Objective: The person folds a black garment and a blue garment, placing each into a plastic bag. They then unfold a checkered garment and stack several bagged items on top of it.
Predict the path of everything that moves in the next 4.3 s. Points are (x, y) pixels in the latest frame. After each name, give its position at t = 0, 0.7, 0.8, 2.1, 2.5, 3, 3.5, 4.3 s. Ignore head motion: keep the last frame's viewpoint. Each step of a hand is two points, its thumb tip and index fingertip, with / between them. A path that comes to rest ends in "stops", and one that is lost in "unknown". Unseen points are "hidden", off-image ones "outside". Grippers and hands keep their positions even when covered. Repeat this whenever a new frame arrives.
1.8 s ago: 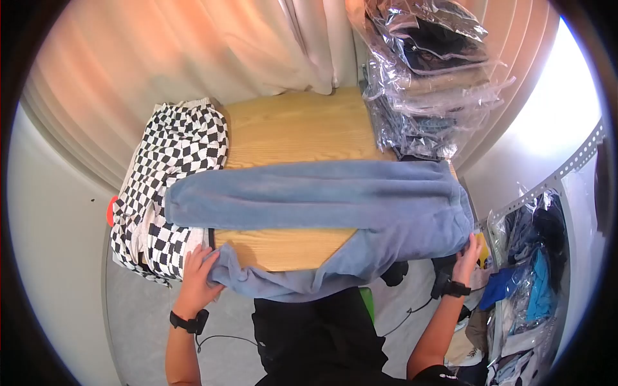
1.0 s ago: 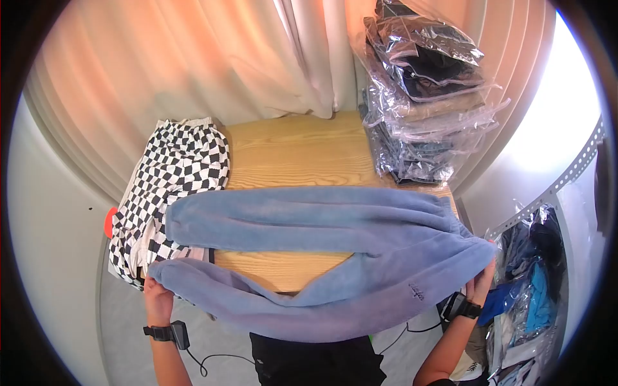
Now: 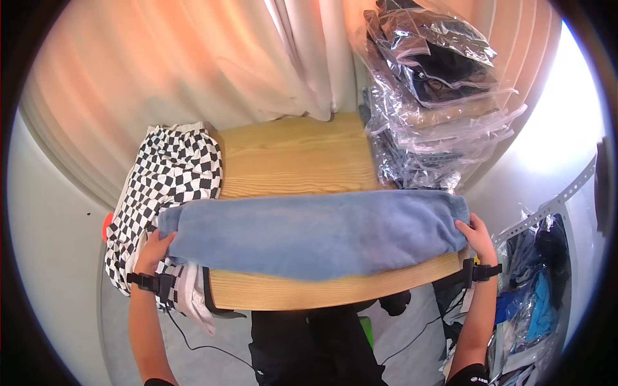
blue fleece sweatpants: (317, 234) (315, 248) (313, 249) (333, 258) (365, 249) (366, 249) (364, 252) (358, 249)
left hand: (175, 233)/(170, 231) (161, 232)/(162, 231) (163, 233)/(162, 232) (213, 239)/(205, 218) (326, 273)/(323, 245) (305, 262)/(315, 240) (269, 265)/(256, 237) (239, 265)/(234, 245)
right hand: (458, 222)/(458, 222) (462, 214)/(463, 211) (461, 215)/(463, 212) (465, 278)/(459, 260) (466, 262)/(458, 249) (460, 251)/(456, 237) (453, 248)/(448, 231) (405, 242)/(415, 227)

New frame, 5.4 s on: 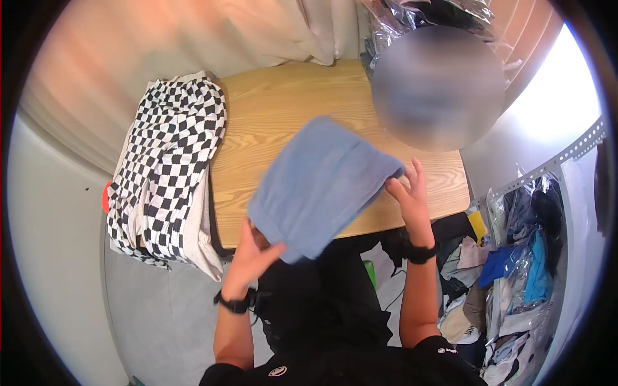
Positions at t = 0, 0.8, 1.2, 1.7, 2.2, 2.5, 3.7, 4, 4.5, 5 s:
blue fleece sweatpants: (322, 186) (327, 197) (331, 197) (326, 195) (326, 195) (326, 195) (326, 195) (326, 195) (323, 223) (320, 259)
clear plastic bag: hidden hidden hidden hidden (581, 209) (585, 210) (323, 181) (280, 179) (273, 133) (273, 133)
left hand: (275, 240)/(255, 209) (271, 225)/(267, 232) (316, 216)/(315, 169) (308, 247)/(310, 203) (305, 262)/(325, 228) (306, 261)/(323, 230) (289, 261)/(285, 244) (246, 230)/(252, 222) (288, 249)/(279, 227) (300, 293)/(288, 264)
right hand: (394, 187)/(406, 164) (361, 219)/(372, 203) (331, 198)/(338, 166) (457, 203)/(467, 178) (576, 227)/(582, 226) (583, 230)/(582, 230) (330, 266)/(323, 264) (325, 247)/(317, 237) (360, 246)/(369, 222) (346, 282)/(349, 259)

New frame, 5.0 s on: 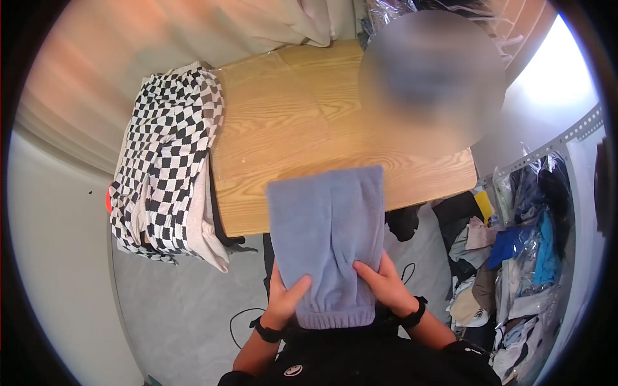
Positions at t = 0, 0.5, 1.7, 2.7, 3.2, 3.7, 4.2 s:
blue fleece sweatpants: (327, 243) (357, 236) (350, 243) (328, 261) (318, 268) (349, 236) (347, 174)
clear plastic bag: (270, 116) (270, 116) (293, 128) (303, 141) (325, 150) (382, 148) (340, 117)
left hand: (308, 280)/(295, 250) (366, 318)/(347, 263) (275, 180)/(269, 178) (295, 206)/(294, 194) (305, 209)/(307, 201) (346, 253)/(355, 243) (288, 223)/(257, 188)
right hand: (355, 265)/(358, 242) (343, 306)/(349, 248) (372, 302)/(367, 256) (367, 311)/(356, 270) (360, 312)/(349, 272) (363, 282)/(370, 240) (360, 220)/(384, 181)

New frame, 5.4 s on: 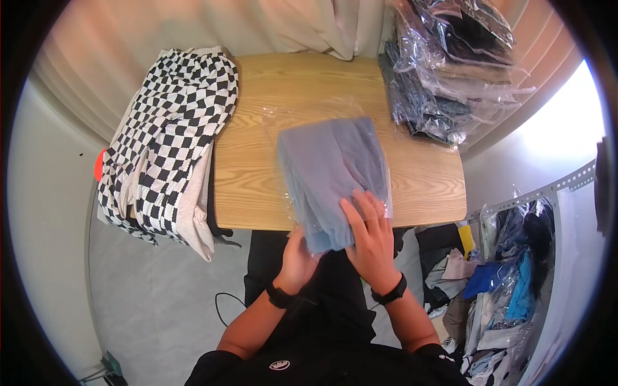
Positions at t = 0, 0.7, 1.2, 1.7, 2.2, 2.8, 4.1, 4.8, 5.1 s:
blue fleece sweatpants: (333, 180) (324, 154) (332, 190) (331, 195) (334, 204) (490, 144) outside outside outside
clear plastic bag: (330, 174) (328, 164) (336, 201) (336, 205) (340, 210) (490, 144) outside outside outside
left hand: (301, 225)/(316, 211) (304, 234)/(304, 219) (309, 294)/(323, 264) (324, 252)/(316, 231) (336, 267)/(321, 244) (337, 243)/(337, 228) (306, 202)/(302, 196) (308, 203)/(304, 198) (288, 188)/(289, 183)
right hand: (357, 230)/(348, 201) (334, 222)/(330, 195) (389, 273)/(374, 256) (377, 261)/(357, 246) (364, 283)/(362, 256) (480, 231)/(499, 219) outside (511, 8)/(507, 13) (537, 57)/(537, 55)

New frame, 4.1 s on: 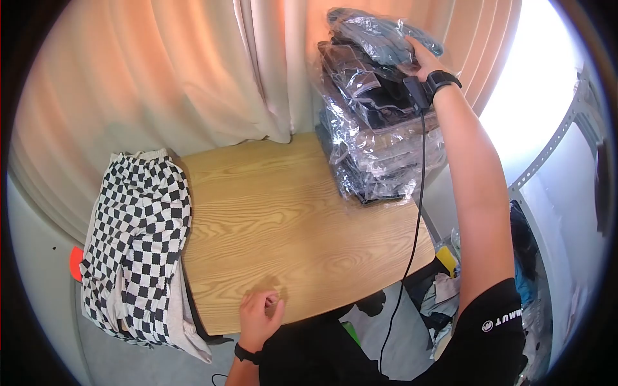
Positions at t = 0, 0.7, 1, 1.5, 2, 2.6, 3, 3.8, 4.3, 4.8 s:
blue fleece sweatpants: (381, 37) (393, 47) (413, 57) stops
clear plastic bag: (383, 39) (393, 48) (413, 57) stops
left hand: (280, 302)/(275, 298) (283, 303)/(278, 300) (261, 293)/(261, 289) (279, 298)/(277, 296) stops
right hand: (404, 33)/(402, 41) (437, 43)/(433, 48) (471, 93)/(470, 88) (355, 283)/(356, 277) (348, 288)/(346, 273) stops

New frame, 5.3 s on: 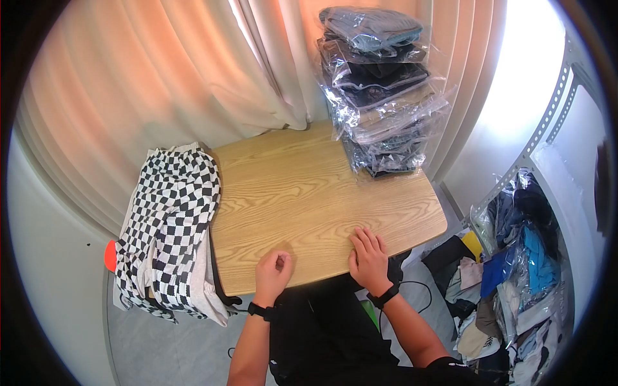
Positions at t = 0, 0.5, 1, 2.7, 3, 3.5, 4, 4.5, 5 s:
black and white checkered pants: (168, 228) (168, 228) (168, 228) (168, 228) (168, 228) (168, 228) (168, 228) (164, 222) (232, 246)

